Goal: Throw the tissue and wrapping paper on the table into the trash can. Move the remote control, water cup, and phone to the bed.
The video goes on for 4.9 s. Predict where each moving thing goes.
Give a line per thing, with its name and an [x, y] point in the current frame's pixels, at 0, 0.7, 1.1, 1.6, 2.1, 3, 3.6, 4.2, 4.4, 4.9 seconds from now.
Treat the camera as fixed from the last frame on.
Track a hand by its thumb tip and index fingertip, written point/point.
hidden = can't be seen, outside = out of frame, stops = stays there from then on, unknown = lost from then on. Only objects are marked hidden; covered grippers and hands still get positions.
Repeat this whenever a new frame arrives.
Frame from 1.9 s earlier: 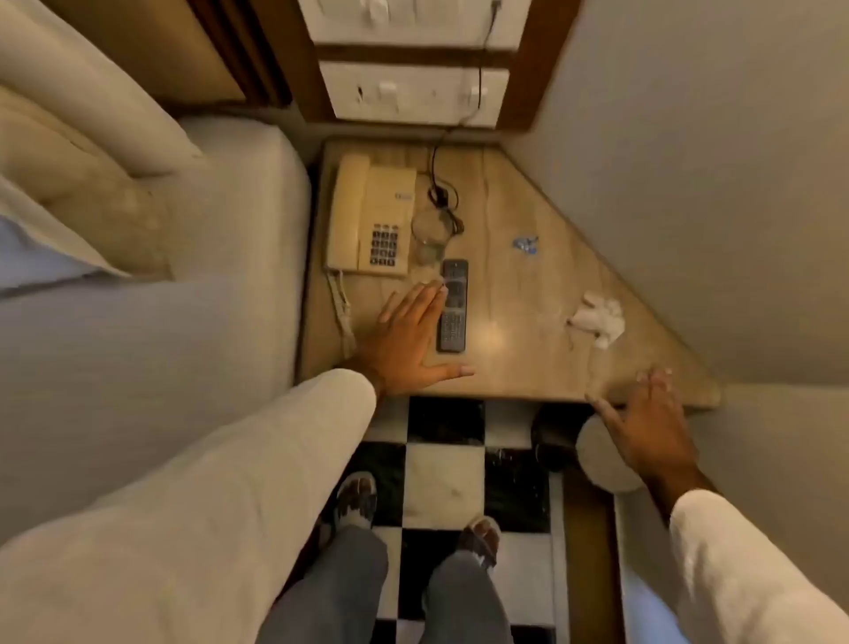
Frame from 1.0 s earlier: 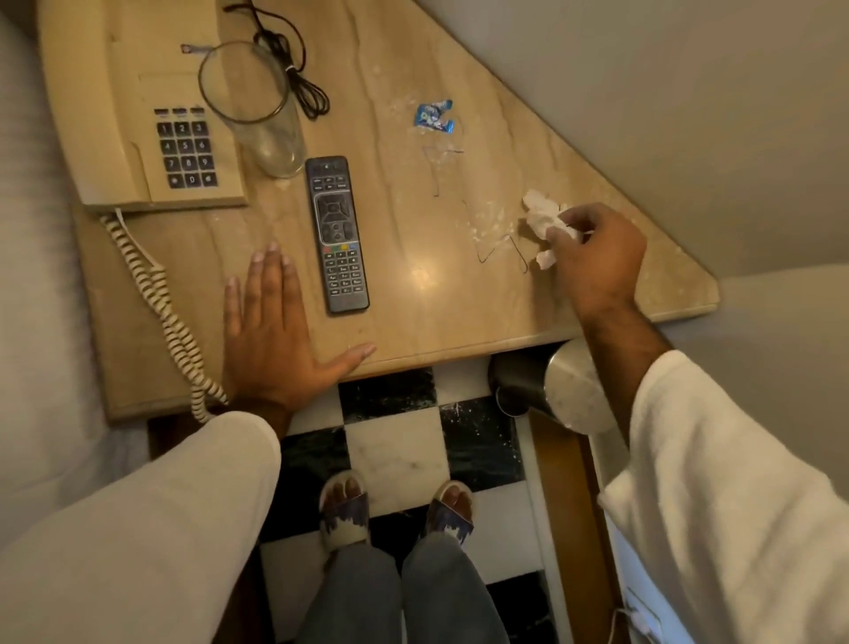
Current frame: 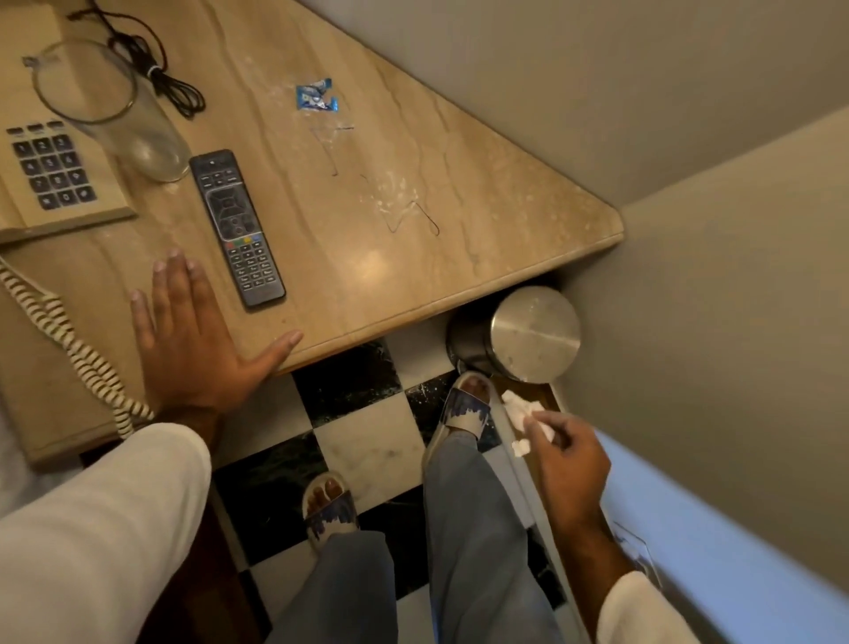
small blue wrapper: [316, 96] [316, 96] [316, 96] [307, 94] [502, 402] hidden hidden hidden hidden hidden
black remote control: [237, 228] [237, 228] [237, 228] [237, 228] [237, 228] [237, 228] [237, 228] [233, 212] [98, 280] outside
left hand: [291, 330]/[185, 262] [292, 329]/[187, 262] [293, 330]/[188, 265] [292, 329]/[189, 266] [293, 328]/[187, 265] [295, 329]/[189, 261] [293, 331]/[186, 263] [259, 255]/[187, 216] [134, 315]/[39, 275] outside
right hand: [529, 422]/[535, 414] [543, 367]/[547, 364] [421, 225]/[416, 208] [300, 95]/[305, 89] [505, 397]/[500, 393] [367, 342]/[384, 301] [292, 319]/[294, 204] [288, 311]/[294, 205] stops

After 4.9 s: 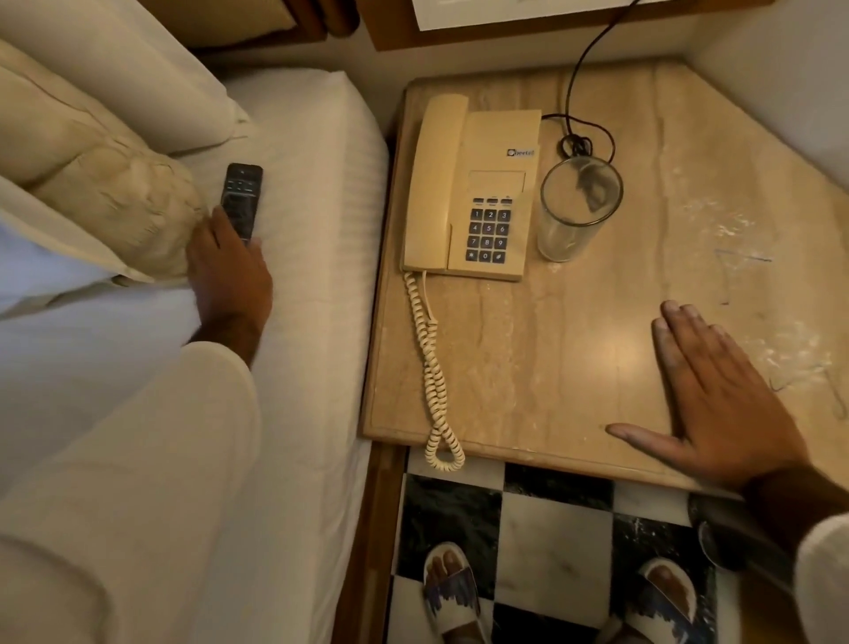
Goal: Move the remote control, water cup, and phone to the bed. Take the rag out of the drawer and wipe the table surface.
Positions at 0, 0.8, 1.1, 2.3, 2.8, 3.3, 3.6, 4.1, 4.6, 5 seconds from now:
clear drinking glass: [576, 208] [562, 206] [292, 215] [254, 234] stops
beige corded telephone: [472, 190] [472, 190] [472, 190] [472, 203] [241, 390] [204, 387] stops
left hand: [256, 241]/[212, 213] [615, 214]/[541, 188] [340, 187]/[293, 198] [440, 200]/[412, 206] [145, 443]/[166, 424] [130, 421]/[145, 404] [141, 420]/[113, 406] [497, 348]/[449, 294] stops
right hand: [615, 422]/[662, 317] [619, 423]/[668, 319] [620, 421]/[667, 319] [527, 233]/[523, 215] [287, 461]/[308, 398] [234, 440]/[254, 398] [258, 429]/[276, 395] [586, 397]/[635, 338] [522, 508]/[540, 483] [527, 449]/[522, 466]

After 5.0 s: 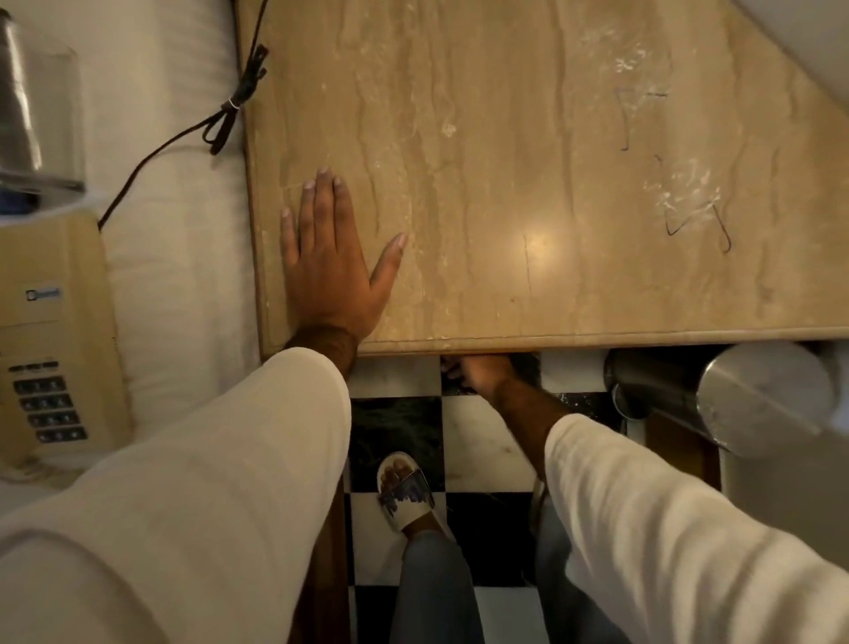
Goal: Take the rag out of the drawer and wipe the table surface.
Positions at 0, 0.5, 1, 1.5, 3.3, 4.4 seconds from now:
folded red rag: hidden [457, 373] [439, 369] [469, 380] [492, 146] outside
right hand: [451, 345]/[446, 362] [446, 450]/[455, 476] [488, 346]/[488, 342] [488, 405]/[469, 378] [611, 332]/[526, 338] outside

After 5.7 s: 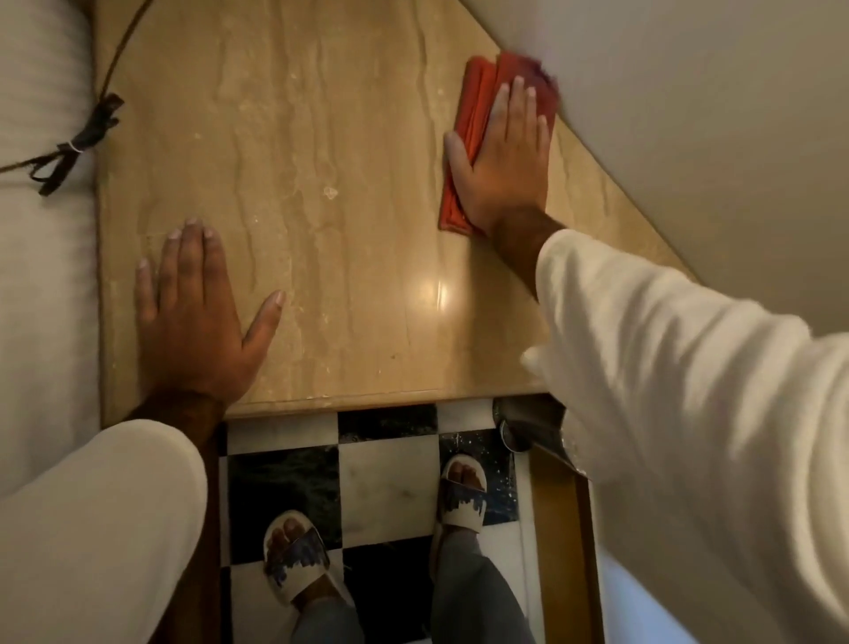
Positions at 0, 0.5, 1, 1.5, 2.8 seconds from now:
folded red rag: [496, 139] [608, 316] [592, 298] [617, 329] [173, 62]
left hand: [272, 291]/[202, 230] [271, 293]/[199, 233] [273, 289]/[200, 233] [241, 310]/[179, 250] [269, 284]/[205, 239]
right hand: [456, 131]/[514, 88] [590, 288]/[656, 307] [572, 274]/[635, 274] [587, 333]/[629, 289] [122, 91]/[116, 9]

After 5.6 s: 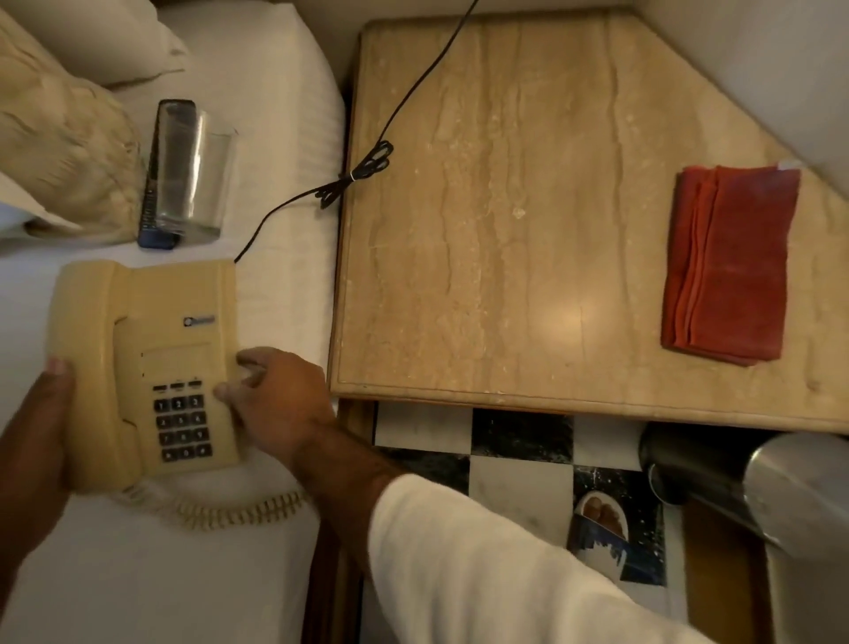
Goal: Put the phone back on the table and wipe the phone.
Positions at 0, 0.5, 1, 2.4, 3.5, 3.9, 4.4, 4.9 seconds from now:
beige corded telephone: [146, 372] [598, 182] [498, 101] [448, 110] stops
folded red rag: [732, 263] [732, 263] [732, 263] [707, 247] [392, 136] [400, 75] [418, 167] [460, 124]
right hand: [222, 386]/[245, 359] [656, 291]/[635, 247] [560, 159]/[552, 120] [696, 236]/[696, 222] [466, 217]/[490, 116] [467, 228]/[492, 113] [465, 225]/[495, 110] [467, 228]/[494, 117]

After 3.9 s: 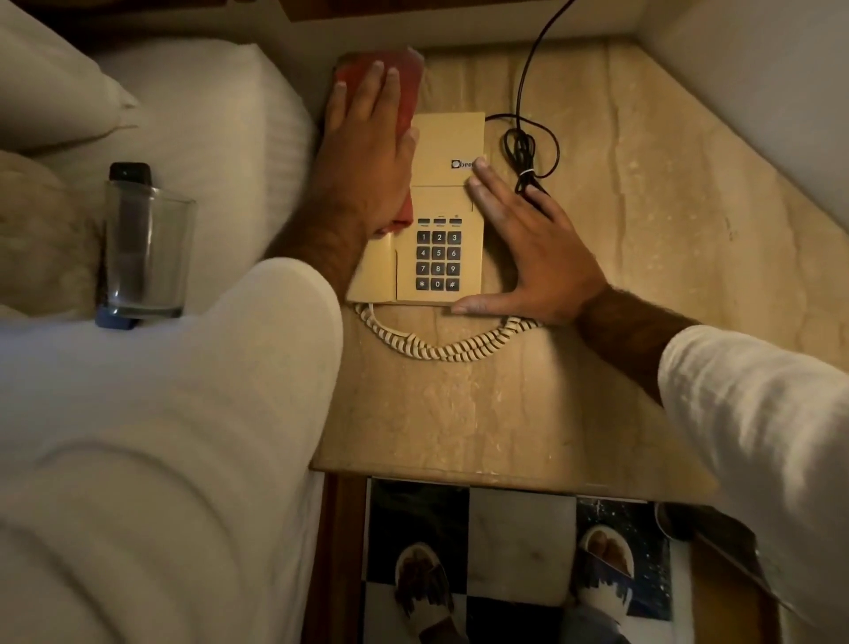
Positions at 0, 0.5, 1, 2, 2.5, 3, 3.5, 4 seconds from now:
clear drinking glass: [147, 254] [147, 254] [147, 254] [147, 254] [147, 254] [147, 254] [147, 254] [155, 236]
folded red rag: [375, 133] [395, 249] [444, 188] [443, 266] [438, 192] [461, 332] [493, 393] [493, 393]
left hand: [412, 122]/[386, 64] [423, 283]/[393, 230] [480, 199]/[454, 155] [480, 294]/[459, 250] [470, 220]/[449, 170] [487, 361]/[459, 304] [507, 350]/[452, 296] [196, 268]/[93, 243]
right hand: [454, 303]/[480, 172] [451, 300]/[483, 170] [454, 302]/[482, 175] [456, 303]/[482, 171] [456, 307]/[484, 172] [532, 284]/[567, 207] [573, 357]/[631, 292] [571, 359]/[630, 294]

